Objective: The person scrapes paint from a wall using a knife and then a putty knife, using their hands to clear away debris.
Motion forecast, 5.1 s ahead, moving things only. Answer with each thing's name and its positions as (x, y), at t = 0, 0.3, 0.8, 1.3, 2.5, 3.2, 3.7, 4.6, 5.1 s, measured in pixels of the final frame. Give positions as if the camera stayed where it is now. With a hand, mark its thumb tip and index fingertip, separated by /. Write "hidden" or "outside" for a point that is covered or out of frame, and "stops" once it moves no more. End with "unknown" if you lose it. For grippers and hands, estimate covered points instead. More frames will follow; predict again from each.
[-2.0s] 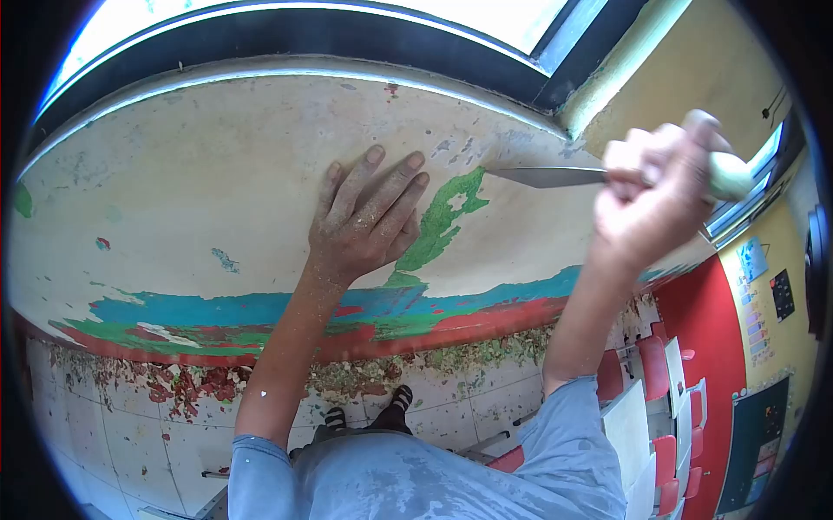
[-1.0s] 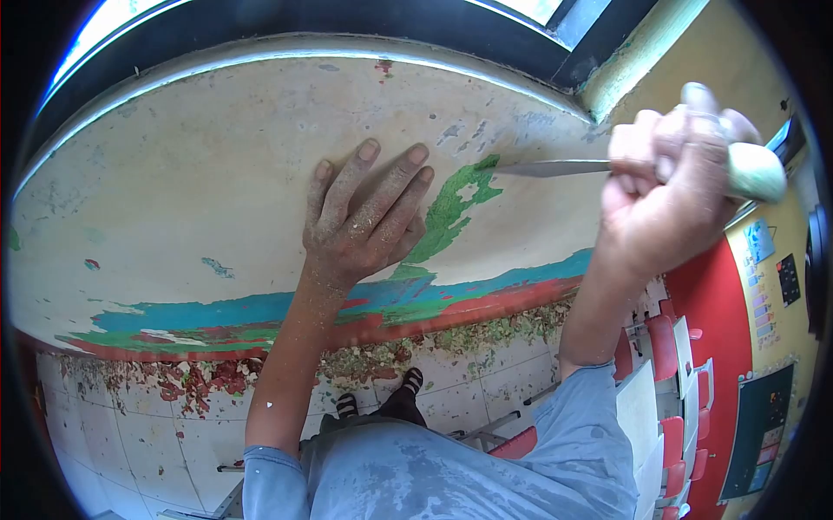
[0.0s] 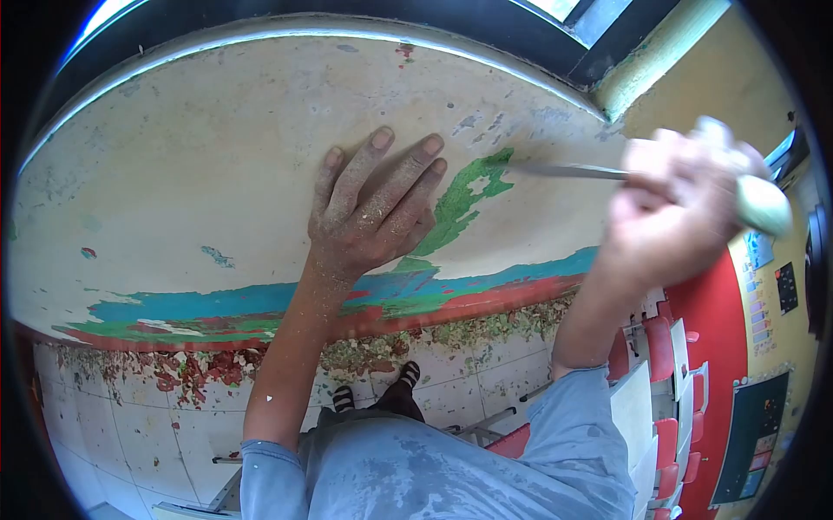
putty knife with pale green handle: (631, 175) (638, 191) (608, 210) (597, 216) (629, 213) (628, 219) stops
left hand: (414, 195)/(435, 168) (413, 193)/(437, 165) (414, 198)/(435, 170) (414, 193)/(434, 166) (412, 196)/(437, 170) (413, 190)/(434, 169) (413, 193)/(432, 172) (423, 199)/(440, 175) (428, 205)/(453, 177)
right hand: (701, 142)/(712, 162) (718, 163)/(741, 177) (670, 186)/(697, 193) (662, 205)/(698, 207) (711, 208)/(711, 228) (700, 210)/(717, 218) (704, 219)/(714, 231) (708, 220)/(703, 233) (701, 222)/(703, 239)

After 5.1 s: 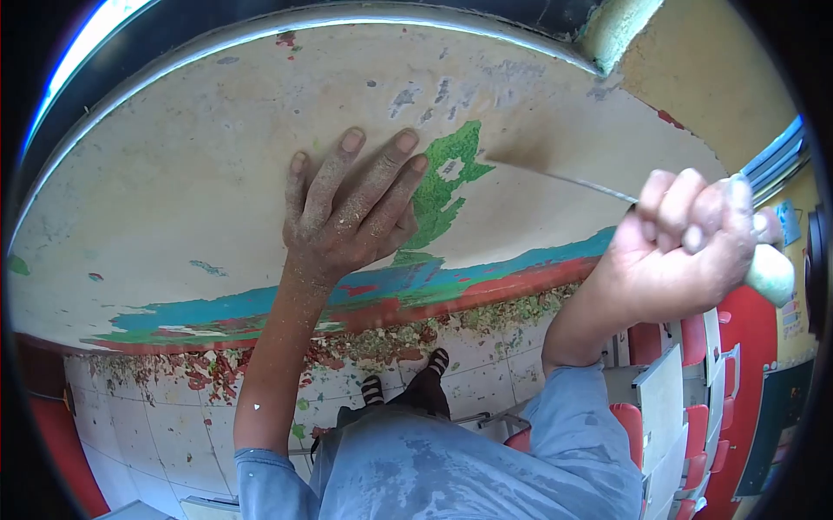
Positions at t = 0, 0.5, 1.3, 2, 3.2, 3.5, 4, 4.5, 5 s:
putty knife with pale green handle: (638, 201) (648, 209) (689, 235) (682, 226) (665, 221) (660, 216) (674, 220) (663, 229) (634, 221)
right hand: (735, 204)/(737, 228) (709, 190)/(732, 210) (724, 209)/(733, 239) (724, 212)/(731, 238) (714, 194)/(731, 218) (700, 184)/(718, 213) (724, 197)/(741, 224) (703, 204)/(722, 231) (682, 194)/(701, 216)

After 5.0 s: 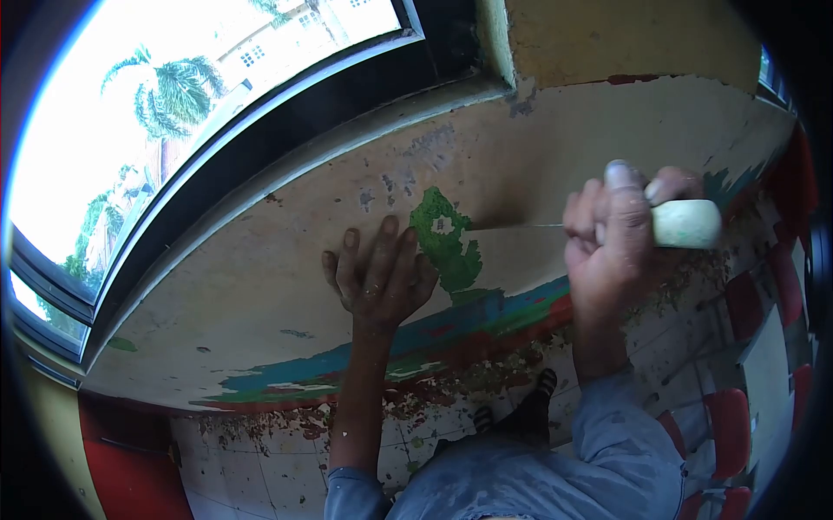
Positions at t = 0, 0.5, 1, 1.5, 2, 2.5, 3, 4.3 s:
putty knife with pale green handle: (583, 225) (597, 219) (607, 222) (597, 218) (558, 223) (607, 215) (590, 225) (584, 221)
right hand: (633, 170)/(667, 183) (651, 168)/(685, 190) (652, 178)/(693, 198) (648, 159)/(688, 177) (615, 163)/(655, 173) (684, 178)/(708, 195) (657, 197)/(691, 215) (657, 177)/(689, 184)

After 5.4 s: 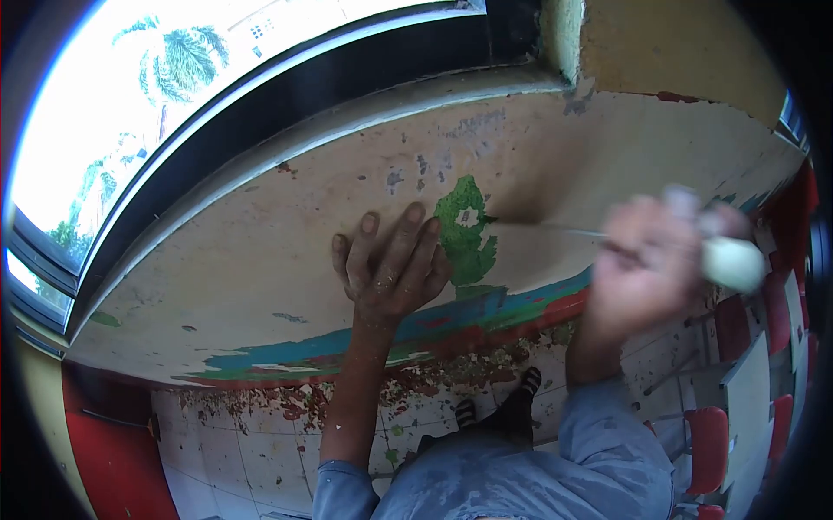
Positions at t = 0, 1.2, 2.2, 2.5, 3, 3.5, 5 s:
putty knife with pale green handle: (614, 237) (610, 236) (639, 234) (619, 235) (619, 238) (634, 244) (641, 254)
right hand: (672, 200)/(705, 216) (670, 201)/(689, 217) (718, 205)/(736, 227) (690, 204)/(717, 218) (690, 211)/(715, 225) (707, 225)/(724, 244) (718, 245)/(749, 260)

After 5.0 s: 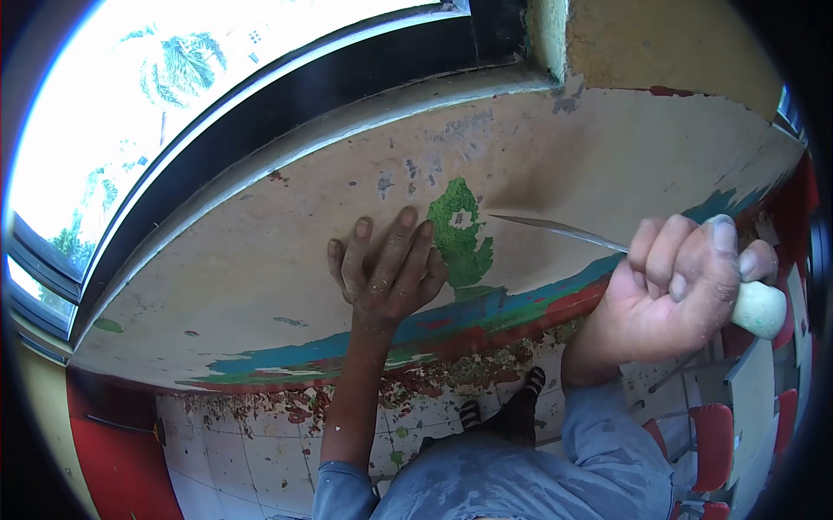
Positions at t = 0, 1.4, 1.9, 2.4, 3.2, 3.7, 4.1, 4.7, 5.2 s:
putty knife with pale green handle: (633, 252) (618, 236) (626, 247) (613, 235) (584, 233) (589, 236) (577, 240) (554, 243) (557, 242)
right hand: (712, 241)/(746, 256) (715, 213)/(736, 236) (714, 226)/(746, 256) (723, 209)/(741, 232) (654, 176)/(683, 197) (654, 193)/(700, 208) (655, 184)/(700, 195) (632, 203)/(679, 221) (636, 220)/(681, 231)

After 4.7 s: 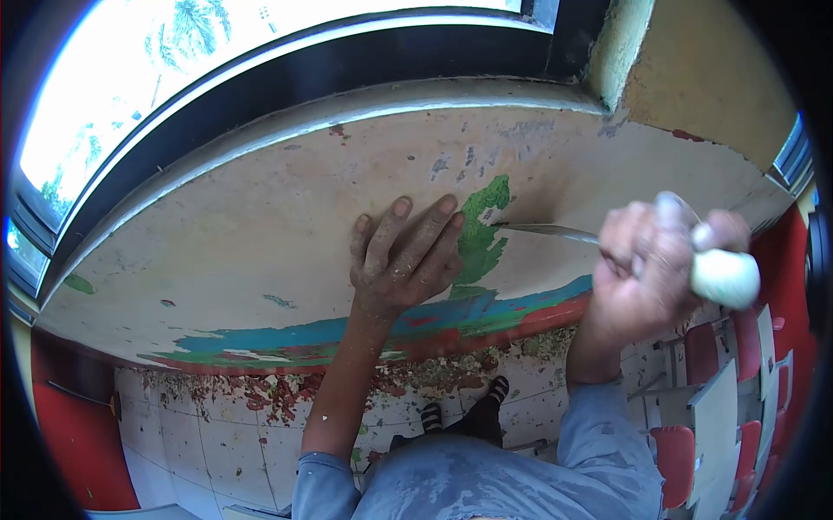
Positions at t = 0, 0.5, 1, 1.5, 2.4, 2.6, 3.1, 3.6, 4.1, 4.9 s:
putty knife with pale green handle: (612, 243) (605, 244) (615, 253) (631, 256) (634, 263) (638, 265) (632, 259) (625, 251) (618, 253) (641, 267)
right hand: (676, 220)/(707, 238) (670, 234)/(703, 246) (676, 239)/(707, 257) (698, 258)/(736, 275) (682, 241)/(715, 260) (697, 256)/(720, 279) (692, 256)/(723, 272) (691, 240)/(714, 258) (668, 225)/(694, 239) (705, 261)/(727, 287)

